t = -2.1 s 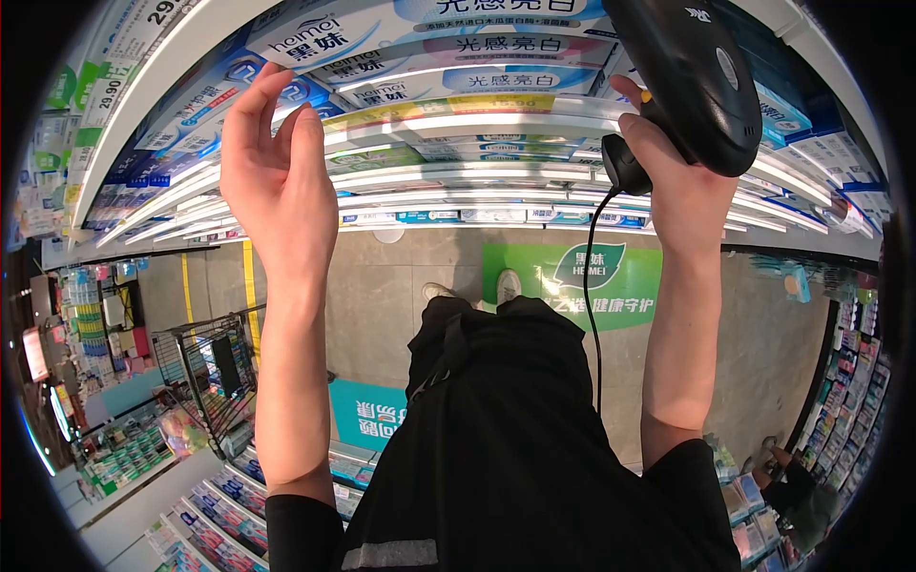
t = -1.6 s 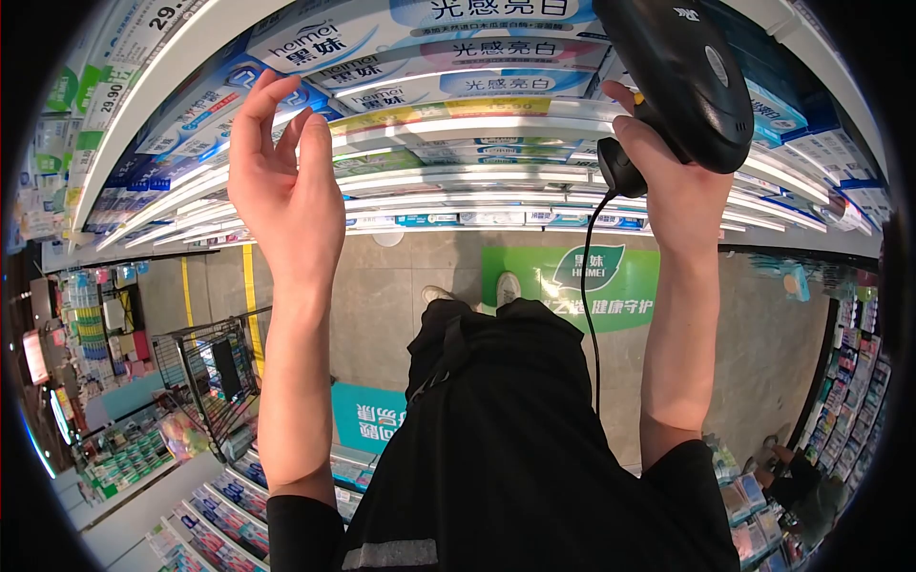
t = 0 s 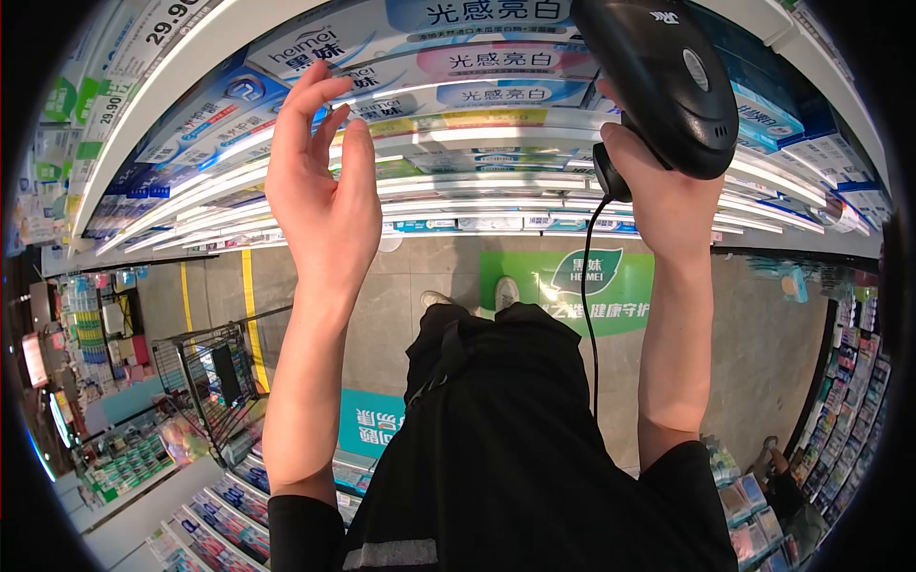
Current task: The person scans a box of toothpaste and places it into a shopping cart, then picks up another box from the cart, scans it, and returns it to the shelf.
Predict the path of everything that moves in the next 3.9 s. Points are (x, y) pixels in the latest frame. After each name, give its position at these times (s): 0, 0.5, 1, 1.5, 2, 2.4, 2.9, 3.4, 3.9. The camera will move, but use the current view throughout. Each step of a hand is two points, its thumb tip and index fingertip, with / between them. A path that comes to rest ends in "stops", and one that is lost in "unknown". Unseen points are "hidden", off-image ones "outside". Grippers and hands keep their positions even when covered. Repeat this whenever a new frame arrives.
black handheld barcode scanner: (661, 86) (656, 83) (653, 78) (662, 85) (574, 292) (483, 305) (354, 322) (301, 325) (184, 422)
right hand: (614, 129)/(620, 115) (611, 130)/(616, 103) (611, 125)/(614, 112) (613, 136)/(622, 110) (578, 317)/(581, 310) (542, 318)/(552, 303) (368, 340)/(372, 337) (313, 337)/(315, 334) (189, 420)/(178, 420)

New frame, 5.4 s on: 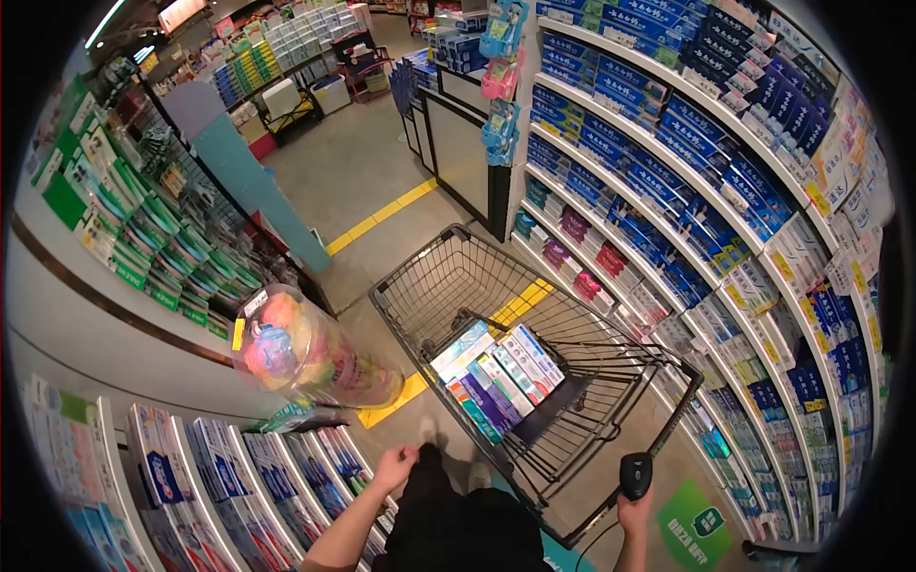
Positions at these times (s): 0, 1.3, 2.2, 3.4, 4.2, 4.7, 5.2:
black handheld barcode scanner: (635, 475) (622, 488) (616, 481) outside outside (773, 552) (791, 456)
light blue and white toothpaste box: (459, 347) (466, 341) (463, 324) (536, 509) outside (731, 537) (743, 487)
left hand: (414, 454)/(417, 454) (465, 351)/(459, 336) (465, 333)/(463, 320) (529, 501)/(541, 505) outside (693, 534)/(699, 520) (702, 500)/(700, 492)
right hand: (623, 498)/(646, 465) (605, 498)/(617, 492) (599, 492)/(616, 483) outside outside (766, 547)/(769, 540) (780, 466)/(781, 455)

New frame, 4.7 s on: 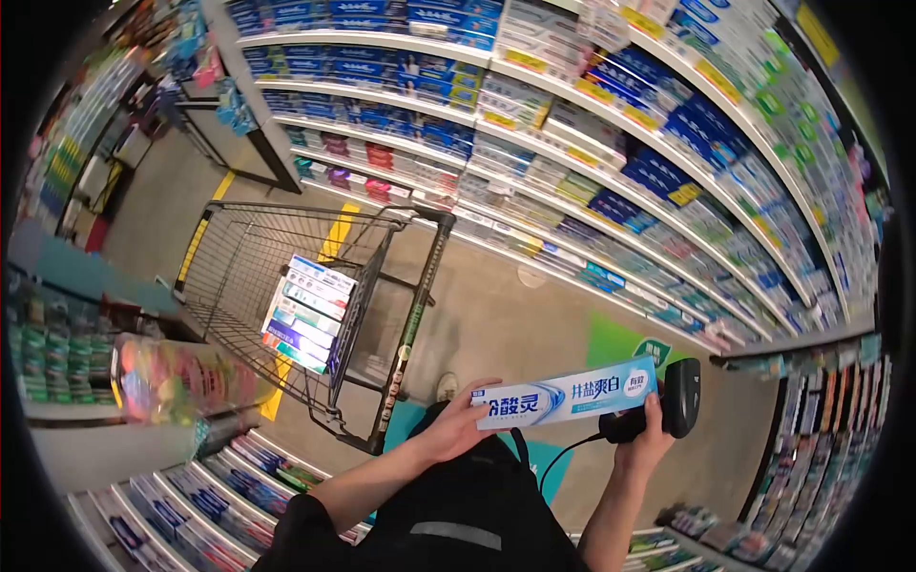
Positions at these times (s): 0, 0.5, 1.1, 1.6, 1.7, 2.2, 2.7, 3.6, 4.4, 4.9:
black handheld barcode scanner: (677, 399) (614, 252) (535, 305) (553, 369) (566, 359) (506, 344) (398, 318) (413, 308) (497, 291) (489, 303)
light blue and white toothpaste box: (564, 396) (529, 320) (527, 442) (567, 500) (578, 499) (572, 497) (538, 491) (527, 489) (524, 471) (527, 470)
left hand: (485, 406)/(501, 383) (477, 356)/(477, 346) (544, 490)/(546, 469) (586, 532)/(582, 518) (591, 535)/(591, 523) (595, 535)/(586, 529) (586, 523)/(575, 514) (583, 522)/(571, 512) (577, 508)/(568, 497) (577, 506)/(567, 495)
right hand: (655, 396)/(660, 382) (596, 272)/(592, 257) (549, 322)/(540, 315) (573, 373)/(572, 368) (585, 363)/(585, 361) (537, 353)/(522, 344) (431, 323)/(403, 314) (436, 321)/(419, 312) (511, 295)/(510, 295) (502, 306)/(502, 305)

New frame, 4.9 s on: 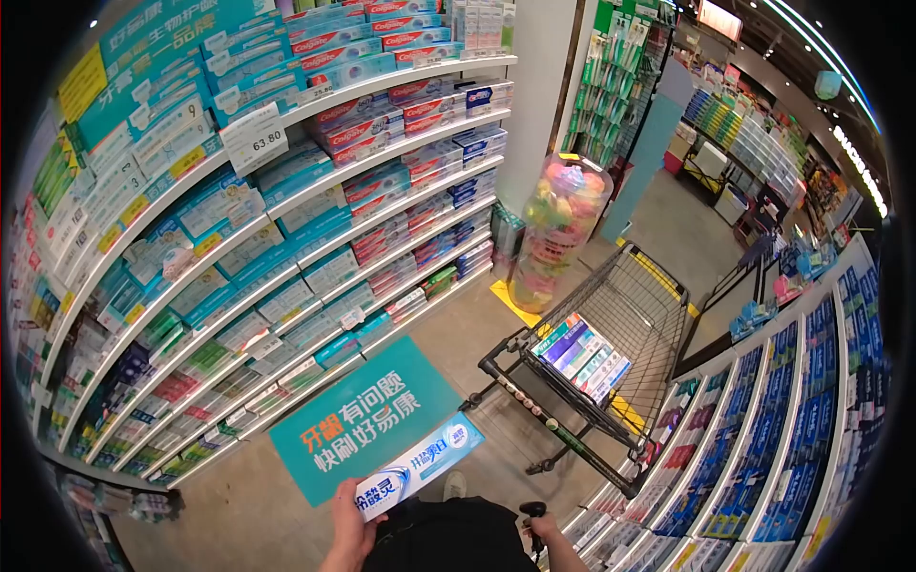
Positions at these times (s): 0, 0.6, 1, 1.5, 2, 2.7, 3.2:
black handheld barcode scanner: (534, 512) (530, 509) (519, 508) (490, 510) (474, 521) (439, 531) (425, 528)
light blue and white toothpaste box: (418, 466) (402, 472) (377, 474) (332, 476) (310, 474) (251, 481) (253, 473)
left hand: (349, 481)/(364, 481) (338, 488)/(353, 487) (315, 491)/(330, 489) (275, 491)/(290, 490) (255, 484)/(271, 484) (207, 483)/(220, 485) (210, 472)/(224, 475)
right hand: (525, 522)/(525, 522) (525, 523)/(530, 521) (515, 522)/(522, 522) (487, 522)/(494, 525) (469, 534)/(479, 534) (435, 543)/(444, 546) (417, 539)/(424, 544)

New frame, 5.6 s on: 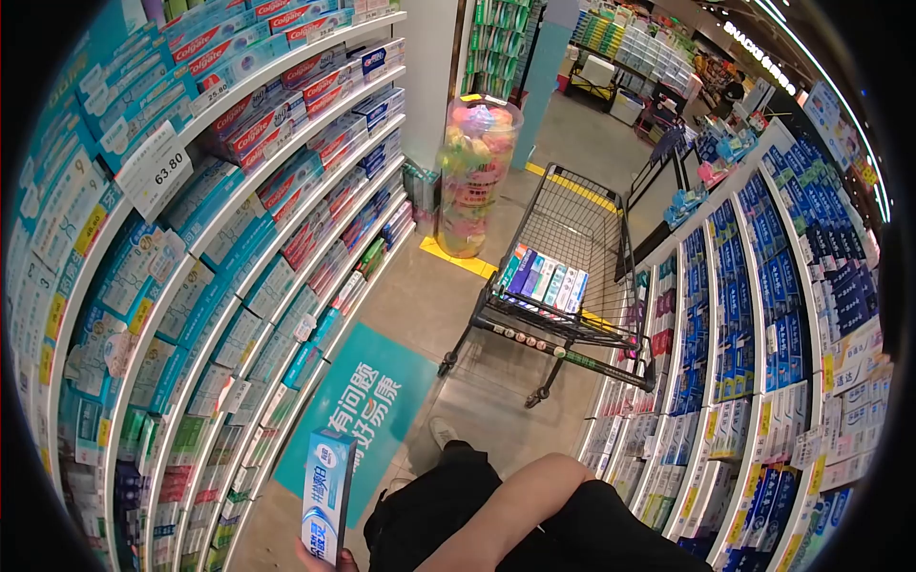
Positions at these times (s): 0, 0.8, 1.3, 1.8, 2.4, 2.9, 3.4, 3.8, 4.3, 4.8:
black handheld barcode scanner: hidden hidden hidden hidden hidden hidden (469, 450) (506, 478) (459, 422) (379, 498)
light blue and white toothpaste box: (328, 496) (331, 501) (330, 499) (331, 498) (330, 498) (319, 513) (301, 523) (325, 502) (325, 522) outside
left hand: (331, 548)/(306, 531) (324, 553)/(308, 535) (292, 541)/(316, 536) (292, 539)/(315, 535) (289, 539)/(313, 533) (285, 553)/(305, 545) (284, 565)/(286, 555) (287, 542)/(301, 534) (312, 570)/(319, 562) outside
right hand: outside outside outside outside outside outside (472, 471)/(476, 459) (504, 492)/(511, 493) (466, 436)/(476, 434) (372, 502)/(396, 498)

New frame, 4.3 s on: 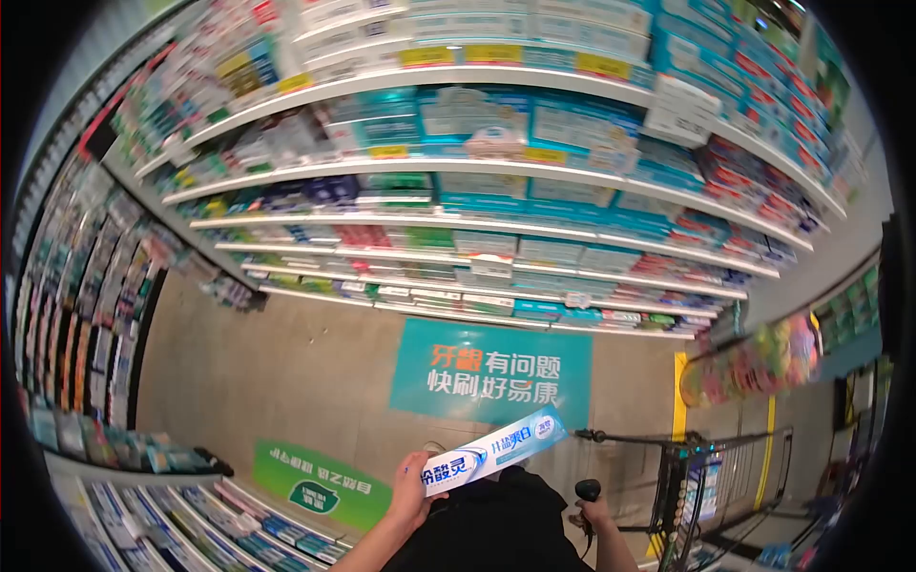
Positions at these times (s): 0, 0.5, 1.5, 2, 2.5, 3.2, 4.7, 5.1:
black handheld barcode scanner: (587, 490) (495, 460) (395, 205) (379, 203) (374, 196) (374, 199) (295, 444) (269, 440)
light blue and white toothpaste box: (492, 450) (336, 451) (267, 369) (254, 368) (239, 365) (239, 356) (223, 341) (221, 343)
left hand: (423, 455)/(434, 456) (285, 464)/(300, 464) (225, 356)/(239, 364) (218, 349)/(228, 356) (205, 346)/(214, 355) (206, 340)/(214, 348) (193, 333)/(203, 340) (194, 333)/(203, 339)
right hand: (577, 502)/(581, 508) (491, 457)/(499, 473) (399, 218)/(399, 193) (382, 217)/(383, 195) (371, 213)/(379, 203) (370, 215)/(378, 203) (284, 450)/(286, 455) (259, 435)/(262, 445)

